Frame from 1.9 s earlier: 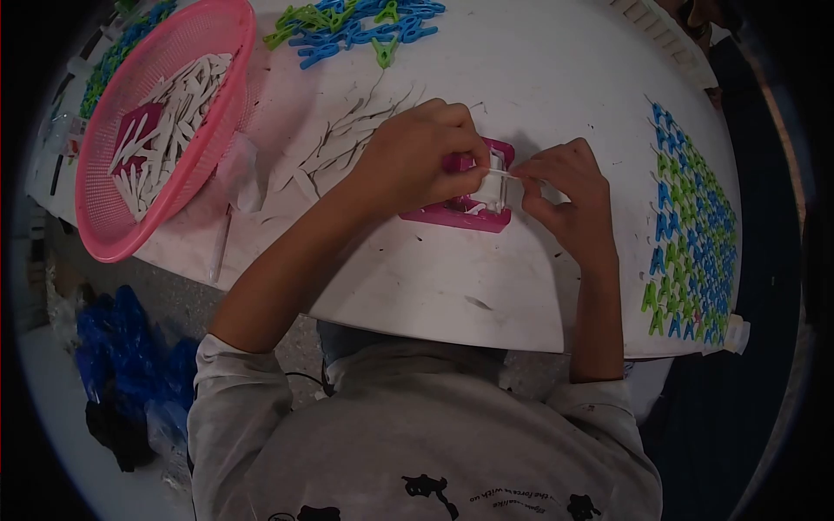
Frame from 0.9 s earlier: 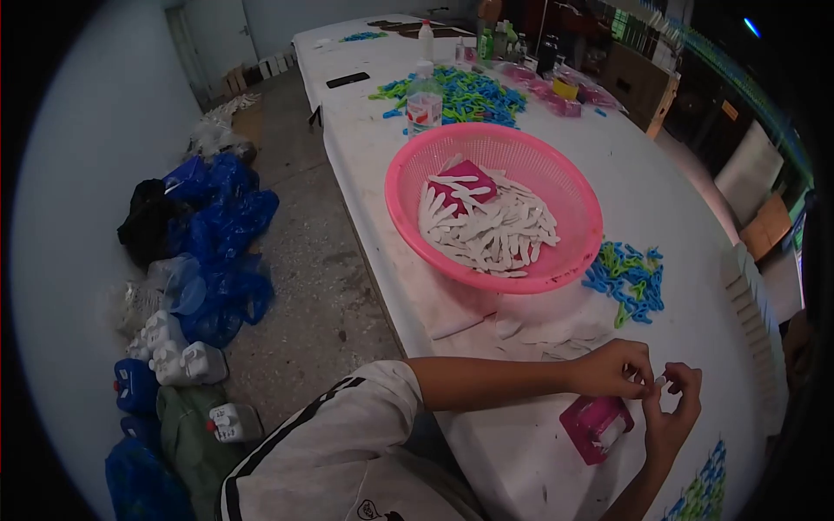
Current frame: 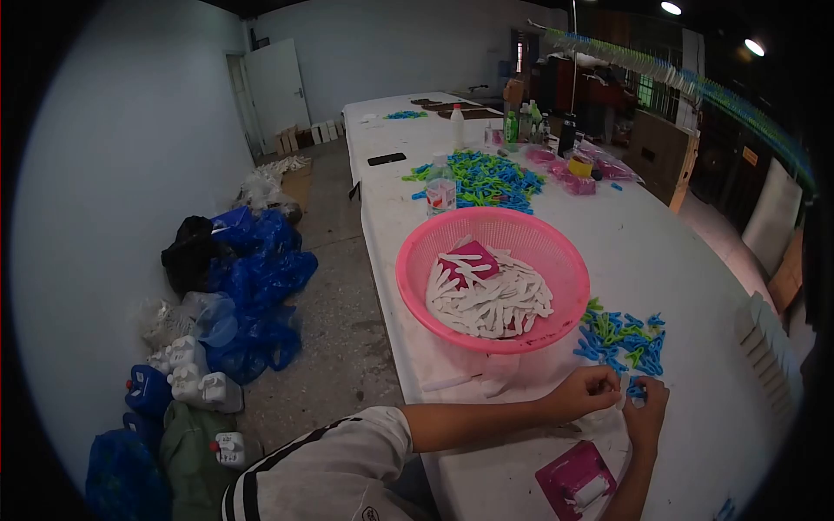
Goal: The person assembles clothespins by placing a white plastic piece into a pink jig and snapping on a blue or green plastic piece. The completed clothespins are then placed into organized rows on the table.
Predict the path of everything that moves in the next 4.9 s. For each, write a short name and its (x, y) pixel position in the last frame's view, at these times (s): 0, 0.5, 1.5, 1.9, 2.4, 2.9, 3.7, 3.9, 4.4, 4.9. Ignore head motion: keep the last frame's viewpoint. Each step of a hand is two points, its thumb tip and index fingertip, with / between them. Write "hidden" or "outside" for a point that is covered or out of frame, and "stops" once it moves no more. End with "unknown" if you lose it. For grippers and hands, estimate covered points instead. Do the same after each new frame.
flat white strip: (623, 388) (625, 391) (627, 438) (627, 444) (622, 454) (622, 451) (624, 464) (614, 484) (606, 484) (604, 480)
blue clothespin: (636, 389) (643, 420) (650, 491) (642, 488) (620, 484) (619, 483) (636, 510) (625, 520) stops
left hand: (615, 400)/(611, 396) (616, 404)/(614, 399) (611, 447)/(612, 440) (609, 457)/(609, 451) (604, 454)/(617, 448) (607, 453)/(617, 448) (609, 452)/(617, 453) (601, 464)/(615, 468) (595, 469)/(613, 474) (602, 473)/(621, 462)
right hand: (627, 399)/(638, 382) (656, 415)/(662, 412) (648, 496)/(662, 487) (637, 499)/(652, 486) (618, 496)/(635, 480) (612, 497)/(631, 480) (632, 512)/(645, 510) (638, 504)/(652, 497) (606, 496)/(614, 486) (602, 496)/(610, 485)

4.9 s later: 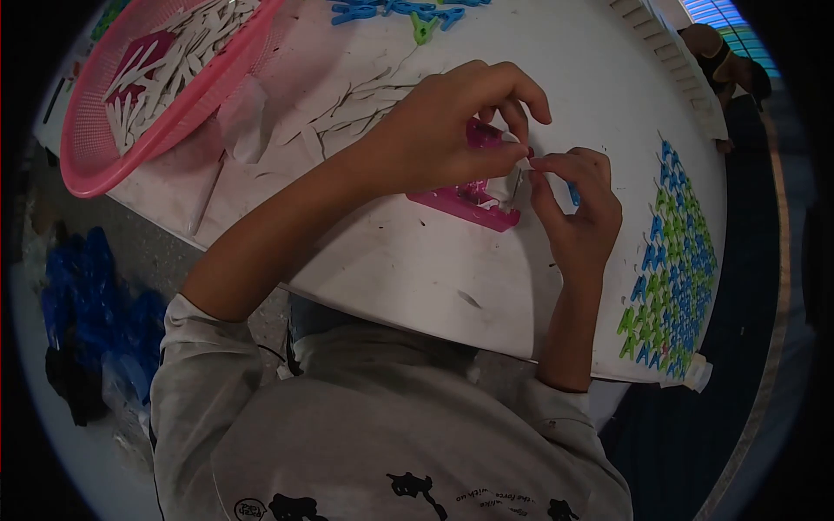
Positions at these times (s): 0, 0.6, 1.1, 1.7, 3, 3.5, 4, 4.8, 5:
flat white strip: (523, 160) (518, 149) (527, 143) (521, 137) (508, 148) (509, 156) (516, 162) (524, 148) (523, 143)
left hand: (513, 151)/(536, 122) (515, 163)/(538, 130) (518, 162)/(538, 126) (517, 144)/(535, 105) (499, 142)/(524, 118) (493, 150)/(520, 132) (498, 156)/(523, 140) (500, 156)/(524, 125) (504, 159)/(527, 110)
right hand: (534, 181)/(537, 162) (546, 175)/(548, 167) (539, 175)/(538, 162) (516, 173)/(521, 157) (520, 174)/(521, 156) (526, 181)/(522, 164) (532, 185)/(528, 166) (531, 145)/(533, 104) (528, 138)/(532, 94)

